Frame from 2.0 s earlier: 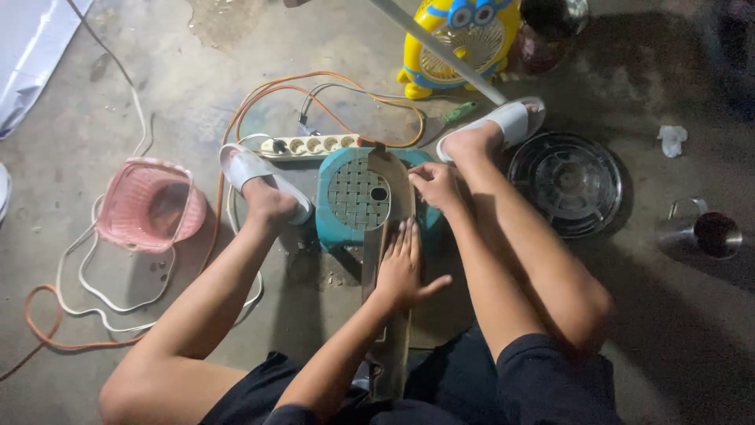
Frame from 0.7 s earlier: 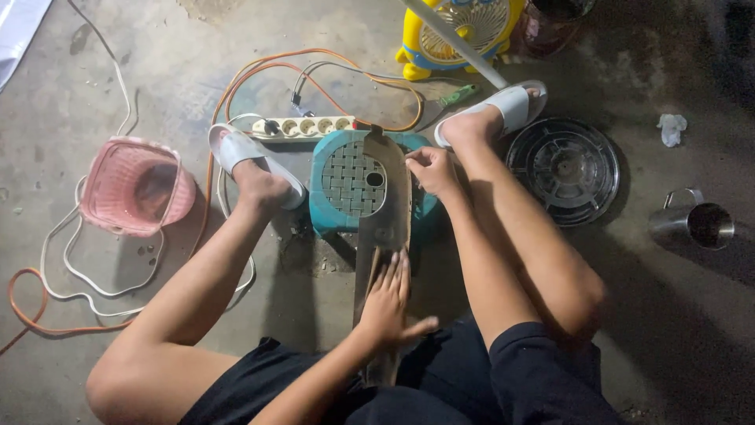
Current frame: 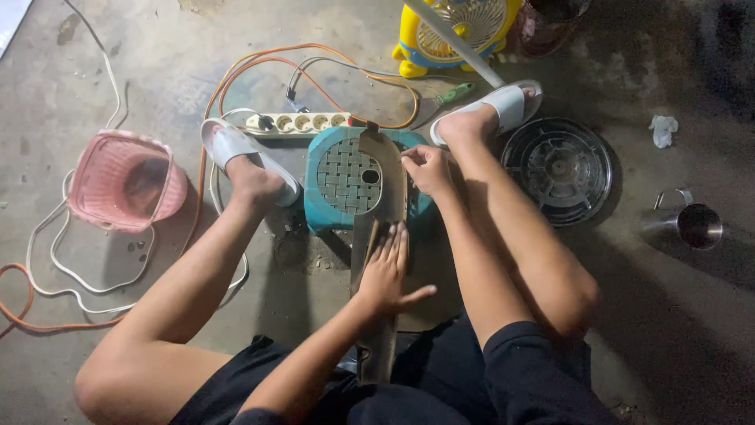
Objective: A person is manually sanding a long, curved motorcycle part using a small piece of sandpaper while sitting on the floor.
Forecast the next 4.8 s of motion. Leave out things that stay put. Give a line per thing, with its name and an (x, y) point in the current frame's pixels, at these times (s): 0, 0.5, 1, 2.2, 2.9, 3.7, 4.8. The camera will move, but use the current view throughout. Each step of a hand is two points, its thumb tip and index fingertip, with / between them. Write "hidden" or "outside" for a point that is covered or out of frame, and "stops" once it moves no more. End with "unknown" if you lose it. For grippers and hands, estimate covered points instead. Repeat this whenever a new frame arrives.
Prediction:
small piece of dark sandpaper: (382, 238) (380, 250) (389, 222) (384, 227) (385, 231) (390, 192) (390, 201)
left hand: (435, 293)/(403, 230) (433, 308)/(402, 241) (442, 272)/(407, 210) (442, 276)/(405, 214) (440, 274)/(405, 218) (446, 232)/(407, 184) (443, 247)/(407, 192)

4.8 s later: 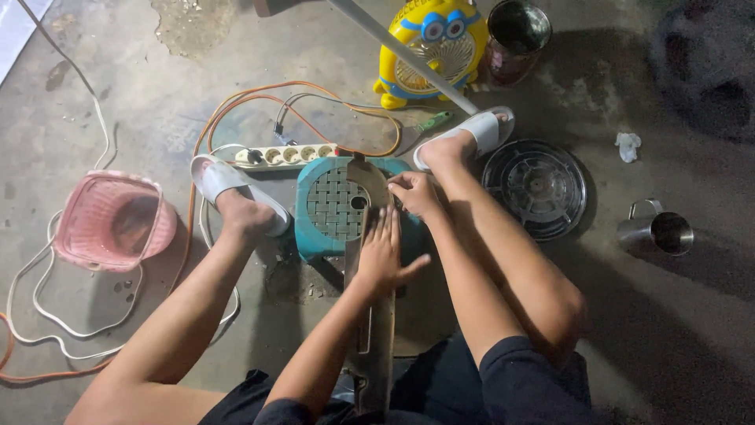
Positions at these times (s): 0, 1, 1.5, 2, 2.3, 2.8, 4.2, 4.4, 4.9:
small piece of dark sandpaper: (376, 224) (374, 261) (373, 267) (376, 240) (376, 243) (371, 265) (374, 227) (372, 267) (377, 248)
left hand: (431, 267)/(393, 215) (431, 311)/(392, 249) (430, 314)/(394, 253) (434, 285)/(392, 230) (432, 283)/(392, 232) (427, 314)/(392, 255) (433, 265)/(391, 219) (431, 311)/(391, 255) (434, 288)/(392, 236)

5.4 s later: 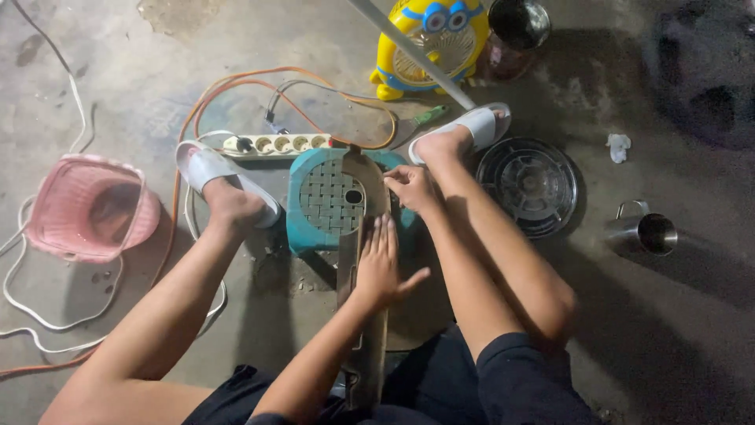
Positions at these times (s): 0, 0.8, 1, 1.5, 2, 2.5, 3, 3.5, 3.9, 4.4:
small piece of dark sandpaper: (372, 233) (368, 271) (373, 230) (376, 236) (367, 282) (366, 302) (366, 303) (368, 283) (375, 246) (369, 263)
left hand: (433, 280)/(389, 224) (421, 320)/(387, 262) (429, 277)/(390, 223) (429, 283)/(390, 229) (421, 327)/(387, 271) (420, 349)/(387, 293) (420, 361)/(388, 293) (427, 338)/(390, 274) (427, 293)/(391, 240) (423, 307)/(388, 258)

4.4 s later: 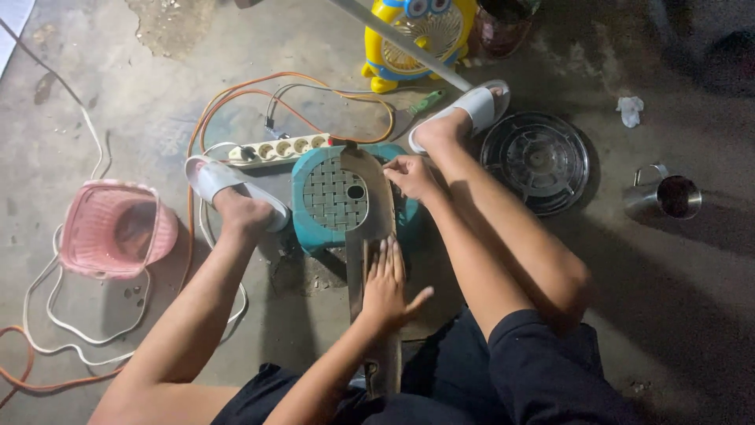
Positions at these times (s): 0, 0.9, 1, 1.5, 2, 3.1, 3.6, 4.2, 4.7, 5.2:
small piece of dark sandpaper: (375, 256) (375, 266) (377, 234) (374, 228) (369, 231) (373, 212) (374, 211) (374, 207) (374, 209) (374, 223)
left hand: (433, 295)/(394, 250) (435, 316)/(395, 255) (434, 287)/(394, 228) (433, 277)/(392, 220) (430, 278)/(388, 221) (432, 260)/(388, 203) (434, 255)/(390, 202) (434, 248)/(391, 199) (434, 251)/(389, 201) (434, 264)/(390, 210)

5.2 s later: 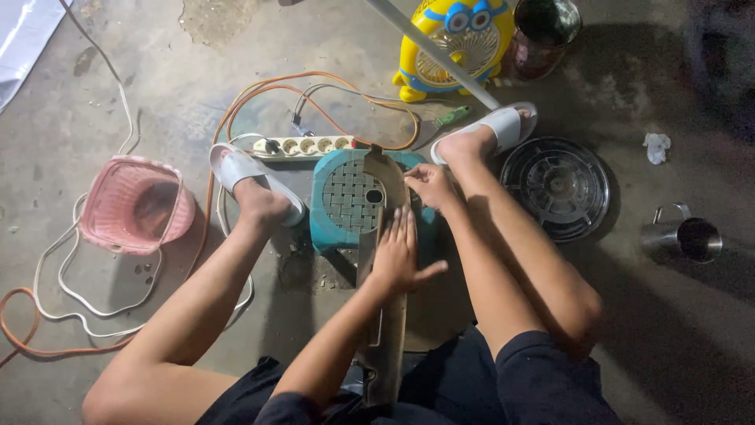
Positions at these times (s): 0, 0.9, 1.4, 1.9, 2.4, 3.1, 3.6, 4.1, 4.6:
small piece of dark sandpaper: (392, 224) (390, 243) (392, 242) (389, 224) (392, 224) (390, 244) (390, 244) (390, 234) (394, 222)
left hand: (448, 271)/(408, 213) (451, 293)/(408, 232) (450, 292)/(409, 230) (450, 275)/(408, 215) (451, 270)/(409, 213) (451, 296)/(410, 233) (447, 291)/(408, 232) (449, 283)/(409, 225) (448, 269)/(410, 212)

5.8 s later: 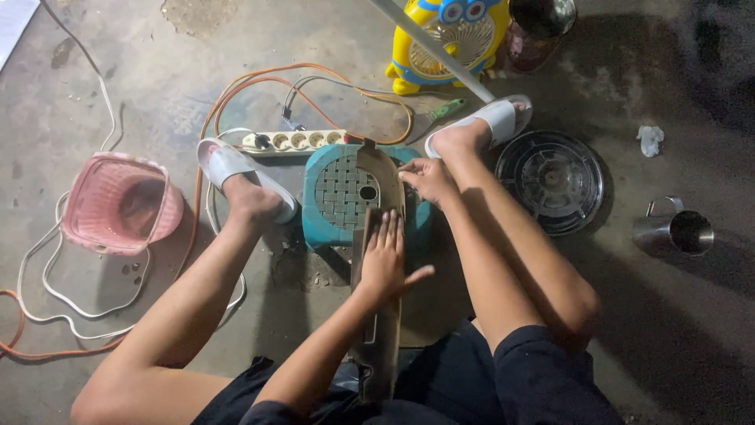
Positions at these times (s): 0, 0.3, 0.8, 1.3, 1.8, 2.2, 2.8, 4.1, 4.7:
small piece of dark sandpaper: (379, 226) (379, 196) (378, 198) (379, 200) (379, 198) (378, 195) (377, 193) (376, 229) (377, 225)
left hand: (435, 268)/(398, 217) (436, 237)/(398, 190) (436, 252)/(400, 191) (435, 256)/(400, 196) (434, 253)/(399, 197) (432, 243)/(400, 191) (433, 243)/(399, 189) (435, 277)/(399, 224) (433, 271)/(397, 219)

